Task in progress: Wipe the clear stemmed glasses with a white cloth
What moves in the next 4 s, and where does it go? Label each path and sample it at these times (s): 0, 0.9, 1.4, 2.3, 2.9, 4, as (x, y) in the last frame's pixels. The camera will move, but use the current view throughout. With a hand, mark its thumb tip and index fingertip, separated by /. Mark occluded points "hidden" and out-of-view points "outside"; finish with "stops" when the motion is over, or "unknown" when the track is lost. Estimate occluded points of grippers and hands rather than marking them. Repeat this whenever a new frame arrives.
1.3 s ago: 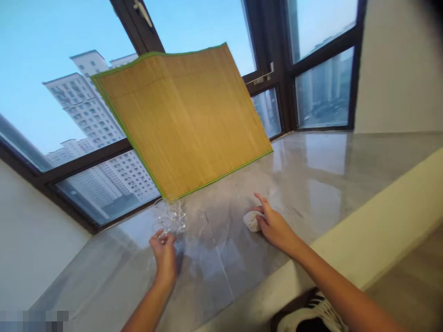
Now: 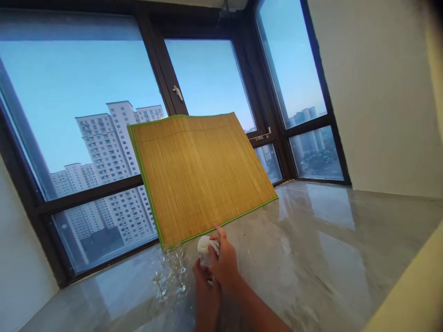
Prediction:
white cloth: (207, 245) (206, 251) (204, 253) (216, 253) (217, 251) (220, 252)
right hand: (213, 249)/(215, 227) (212, 262)/(207, 240) (208, 266)/(202, 242) (220, 249)/(220, 235) (216, 252)/(222, 235) (227, 241)/(230, 231)

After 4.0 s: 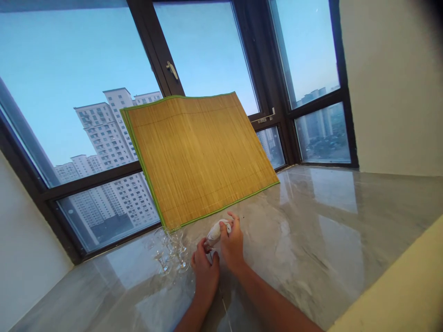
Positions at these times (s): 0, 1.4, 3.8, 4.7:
white cloth: (217, 231) (215, 237) (248, 223) (234, 230)
clear stemmed glass: (209, 246) (206, 248) (224, 219) (224, 219)
clear stemmed glass: (181, 257) (181, 257) (183, 249) (197, 243)
left hand: (213, 253)/(207, 239) (211, 246)/(205, 240) (191, 252)/(185, 247) (202, 252)/(196, 242)
right hand: (224, 221)/(227, 212) (221, 232)/(220, 221) (243, 230)/(244, 220) (234, 230)/(240, 216)

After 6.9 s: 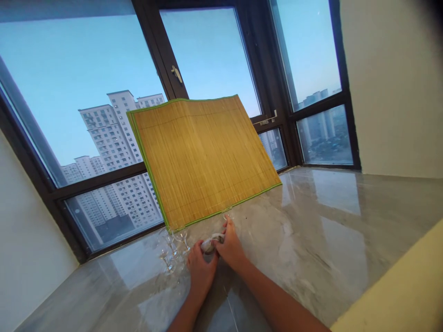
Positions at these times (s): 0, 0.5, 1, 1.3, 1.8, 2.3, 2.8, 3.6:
white cloth: (211, 243) (209, 245) (209, 246) (210, 243) (210, 242) (213, 236) (222, 226) (223, 227)
right hand: (217, 240)/(223, 217) (212, 247)/(212, 227) (213, 239)/(213, 225) (217, 233)/(215, 224) (215, 235)/(215, 225) (213, 239)/(215, 219) (225, 223)/(228, 213) (225, 223)/(229, 215)

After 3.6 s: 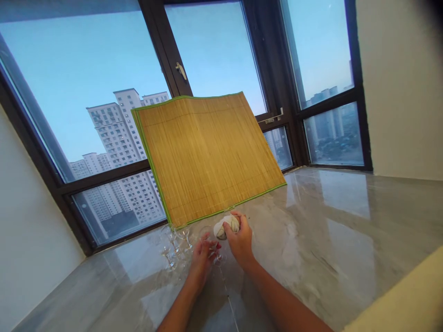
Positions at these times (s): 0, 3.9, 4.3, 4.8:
white cloth: (226, 227) (214, 257) (217, 241) (219, 232)
clear stemmed glass: (213, 248) (240, 231) stops
clear stemmed glass: (167, 257) hidden (200, 242) (207, 243)
right hand: (228, 223)/(232, 215) (213, 251)/(215, 239) (221, 243)/(218, 224) (225, 232)/(222, 216)

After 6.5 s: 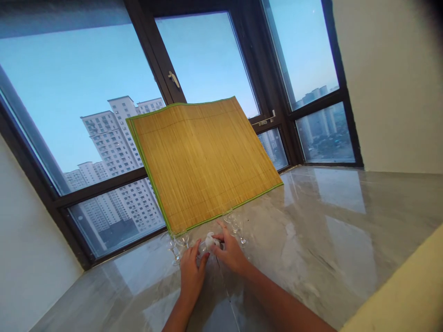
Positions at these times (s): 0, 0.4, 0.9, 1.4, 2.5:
white cloth: (210, 242) (212, 242) (216, 251) (211, 255) (204, 256)
clear stemmed glass: (204, 248) (204, 247) (206, 253) (209, 259) (202, 260)
left hand: (207, 251)/(201, 239) (207, 251)/(202, 239) (211, 257)/(211, 243) (216, 261)/(212, 243) (205, 259)/(204, 251)
right hand: (212, 247)/(216, 220) (213, 248)/(214, 222) (210, 258)/(211, 231) (211, 241)/(208, 232) (202, 250)/(203, 239)

